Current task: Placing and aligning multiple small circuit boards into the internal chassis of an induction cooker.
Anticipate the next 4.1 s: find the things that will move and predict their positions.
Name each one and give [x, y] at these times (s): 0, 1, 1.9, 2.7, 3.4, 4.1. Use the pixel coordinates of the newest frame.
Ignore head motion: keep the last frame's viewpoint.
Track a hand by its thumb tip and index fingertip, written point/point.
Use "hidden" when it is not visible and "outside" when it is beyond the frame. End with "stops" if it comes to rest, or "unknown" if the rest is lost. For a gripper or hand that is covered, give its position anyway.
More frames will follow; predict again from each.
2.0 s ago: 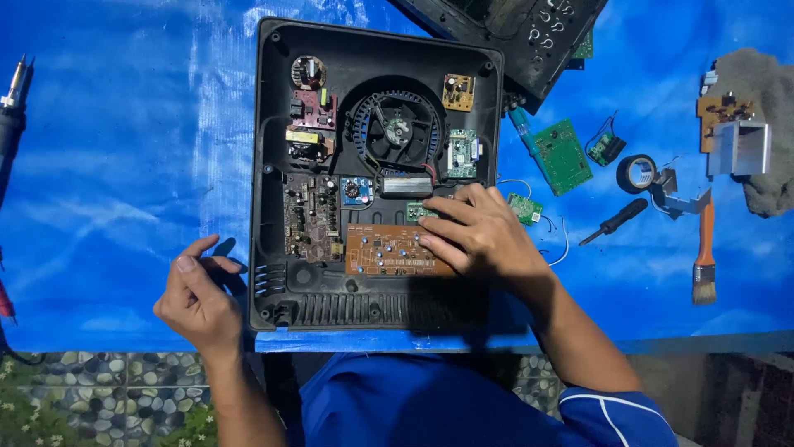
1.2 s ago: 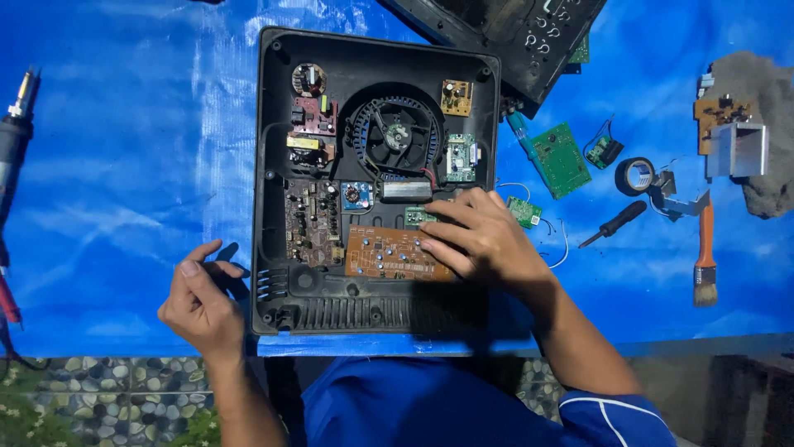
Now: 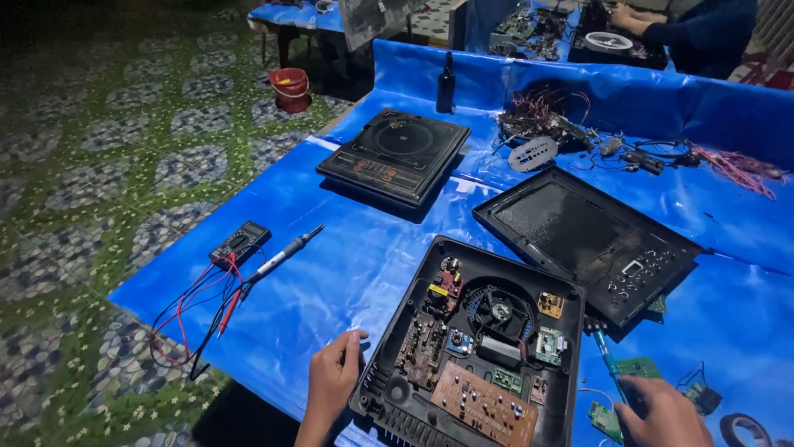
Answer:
small green circuit board with white label: [607, 421] [607, 421] [635, 380] [519, 422] [517, 432] [517, 429]
right hand: [610, 405]/[619, 378] [703, 408]/[704, 404] [636, 384]/[635, 361] [490, 423]/[492, 394] [495, 415]/[491, 412] [493, 422]/[494, 412]

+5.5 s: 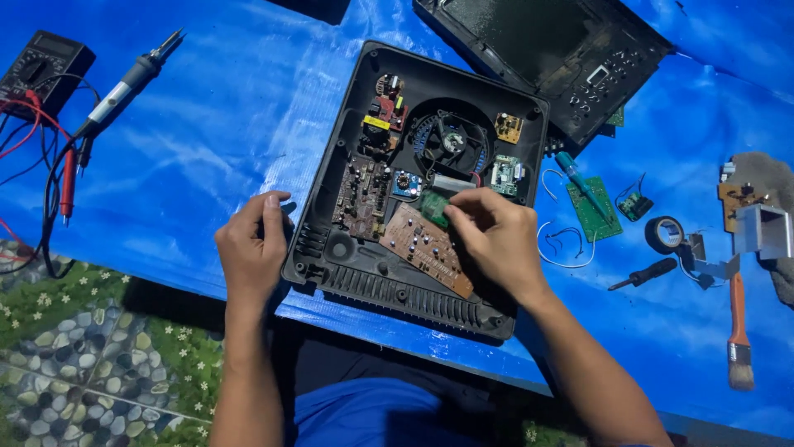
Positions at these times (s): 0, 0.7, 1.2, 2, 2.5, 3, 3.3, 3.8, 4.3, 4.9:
small green circuit board with white label: [435, 209] [462, 258] [488, 248] hidden hidden hidden hidden hidden hidden [527, 217]
right hand: [450, 211]/[446, 204] [474, 272]/[455, 230] [501, 245]/[489, 230] [449, 258]/[449, 241] [462, 249]/[449, 241] [464, 245]/[452, 242] [464, 243]/[451, 240] [458, 239]/[447, 236] [458, 241]/[445, 236] [497, 224]/[493, 195]

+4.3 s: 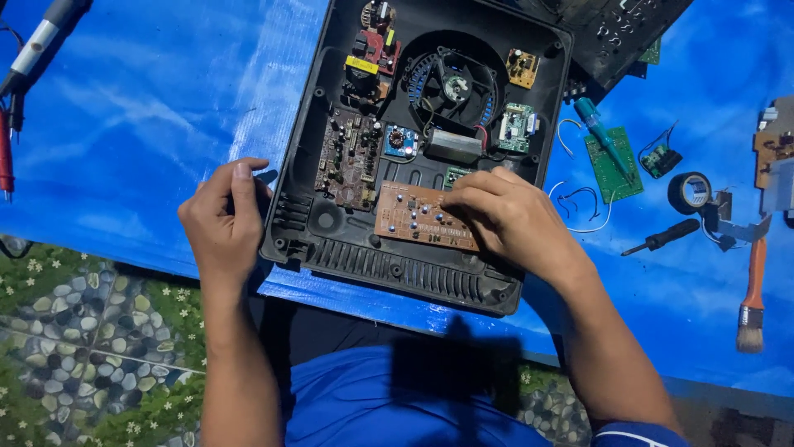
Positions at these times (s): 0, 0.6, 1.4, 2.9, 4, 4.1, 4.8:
small green circuit board with white label: hidden [540, 181] [423, 169] [398, 197] [332, 224] stops
right hand: [458, 209]/[443, 203] [504, 189]/[500, 154] [436, 147]/[434, 129] [408, 198]/[393, 170] [352, 235]/[356, 224] [345, 235]/[351, 224] [350, 210]/[348, 181]

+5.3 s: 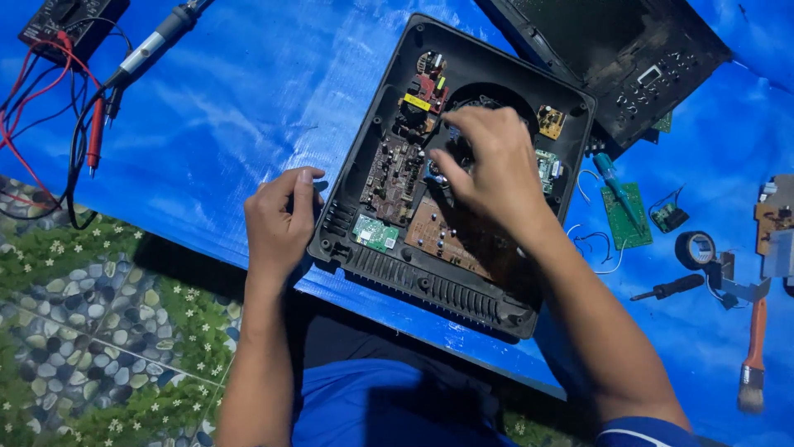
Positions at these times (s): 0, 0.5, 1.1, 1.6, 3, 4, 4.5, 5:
right hand: [439, 153]/[444, 119] [423, 151]/[439, 109] [433, 133]/[436, 108] [438, 121]/[431, 108] [429, 121]/[425, 95] [395, 248]/[388, 230] [385, 248]/[384, 239] [452, 235]/[448, 207]

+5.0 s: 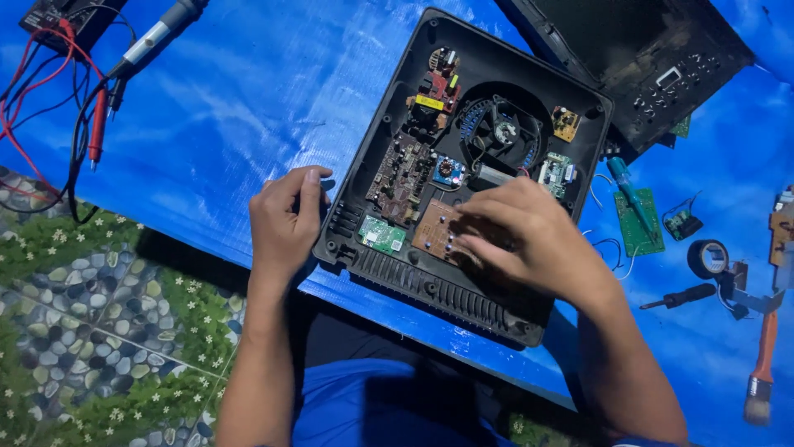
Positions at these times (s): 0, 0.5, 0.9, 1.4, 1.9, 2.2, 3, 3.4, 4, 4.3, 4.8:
large orange-brown rectangular circuit board: [457, 237] [466, 242] [462, 242] [463, 244] [463, 246] [463, 245] [474, 248] [467, 248] stops
right hand: [462, 241]/[457, 212] [486, 283]/[489, 224] [482, 280]/[483, 223] [482, 280]/[484, 222] [483, 283]/[483, 226] [481, 283]/[482, 225] [558, 268]/[561, 207] [496, 299]/[504, 239] [497, 286]/[499, 230] [496, 286]/[500, 229] [518, 269]/[525, 215]

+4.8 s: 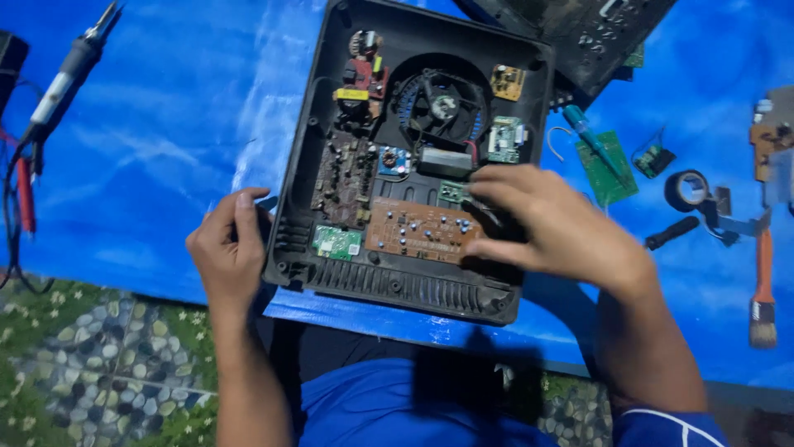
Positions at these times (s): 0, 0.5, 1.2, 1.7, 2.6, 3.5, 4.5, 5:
black cooker top cover: [576, 25] [576, 25] [576, 25] [576, 25] outside outside stops
tiny brown circuit module: hidden hidden hidden hidden hidden [672, 57] [672, 48] [651, 49]
right hand: [470, 250]/[468, 193] [652, 159]/[663, 126] [576, 125]/[575, 95] [597, 96]/[661, 28] outside [644, 58]/[658, 31] [662, 63]/[679, 31] [635, 73]/[660, 32]

